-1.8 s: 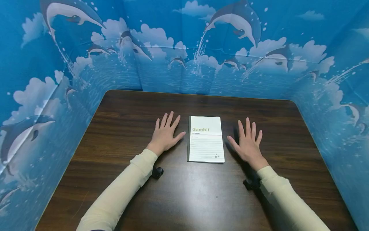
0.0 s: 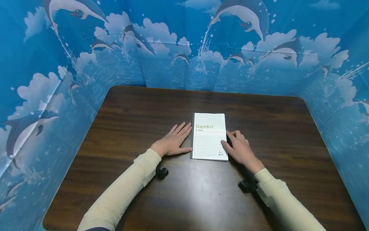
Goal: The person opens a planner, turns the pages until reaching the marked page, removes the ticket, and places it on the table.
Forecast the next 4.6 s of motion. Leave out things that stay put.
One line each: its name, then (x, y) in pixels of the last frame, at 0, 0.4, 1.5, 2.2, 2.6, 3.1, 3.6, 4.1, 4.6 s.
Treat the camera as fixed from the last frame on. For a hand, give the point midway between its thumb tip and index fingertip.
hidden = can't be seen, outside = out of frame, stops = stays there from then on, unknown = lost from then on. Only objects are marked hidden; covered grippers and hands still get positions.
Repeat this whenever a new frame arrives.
white Gambit notebook: (209, 136) (209, 137) (209, 135) (206, 133) (204, 134) (203, 132) (197, 131) (194, 132) (190, 133)
right hand: (220, 135) (220, 135) (220, 133) (210, 125) (200, 129) (186, 138) (180, 148) unknown

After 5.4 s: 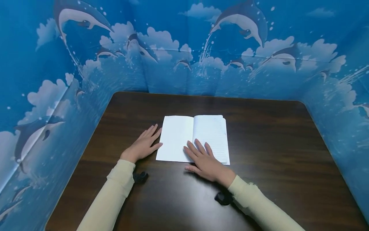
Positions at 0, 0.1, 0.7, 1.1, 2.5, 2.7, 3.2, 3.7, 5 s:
right hand: (182, 155) (187, 149) (215, 130) (218, 132) (209, 132) (205, 132) (195, 135) (189, 143) (212, 136)

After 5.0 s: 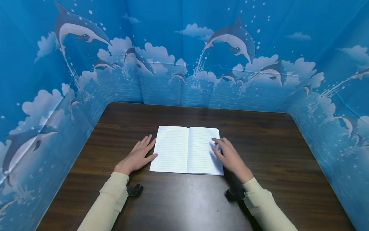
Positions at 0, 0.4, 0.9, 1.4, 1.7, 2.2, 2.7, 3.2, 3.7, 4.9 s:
right hand: (206, 145) (209, 145) (209, 144) (208, 146) (211, 145) (215, 142) (213, 143) (206, 139) (193, 143) (175, 168)

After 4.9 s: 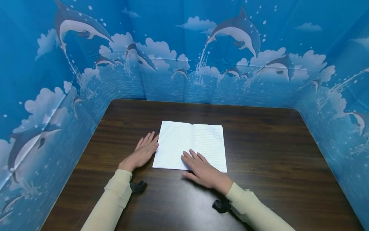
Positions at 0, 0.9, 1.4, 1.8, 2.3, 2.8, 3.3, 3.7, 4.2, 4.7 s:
right hand: (177, 165) (212, 144) (211, 146) (212, 145) (211, 145) (219, 137) (214, 139) (207, 133) (195, 133) (186, 143)

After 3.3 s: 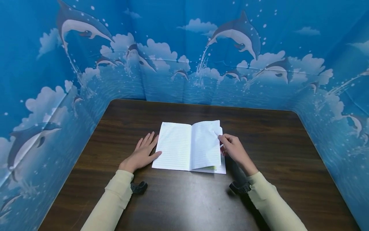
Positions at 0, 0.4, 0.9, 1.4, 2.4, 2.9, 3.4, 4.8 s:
pale yellow paper ticket: (213, 168) (213, 168) (213, 168) (213, 168) (213, 168) (213, 168) (208, 150) (226, 144)
right hand: (214, 140) (207, 134) (195, 134) (186, 143) (176, 161) (213, 141) (209, 146) (231, 140)

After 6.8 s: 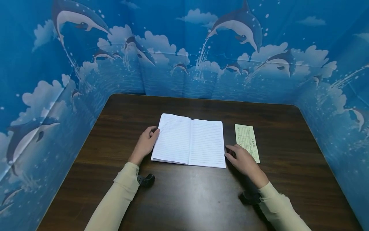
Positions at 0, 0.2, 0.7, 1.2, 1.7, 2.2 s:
white Gambit notebook: (190, 141) (190, 141) (191, 141) (205, 142) (210, 140) (208, 142)
left hand: (153, 128) (155, 132) (162, 129) (191, 126) (213, 132) (211, 141)

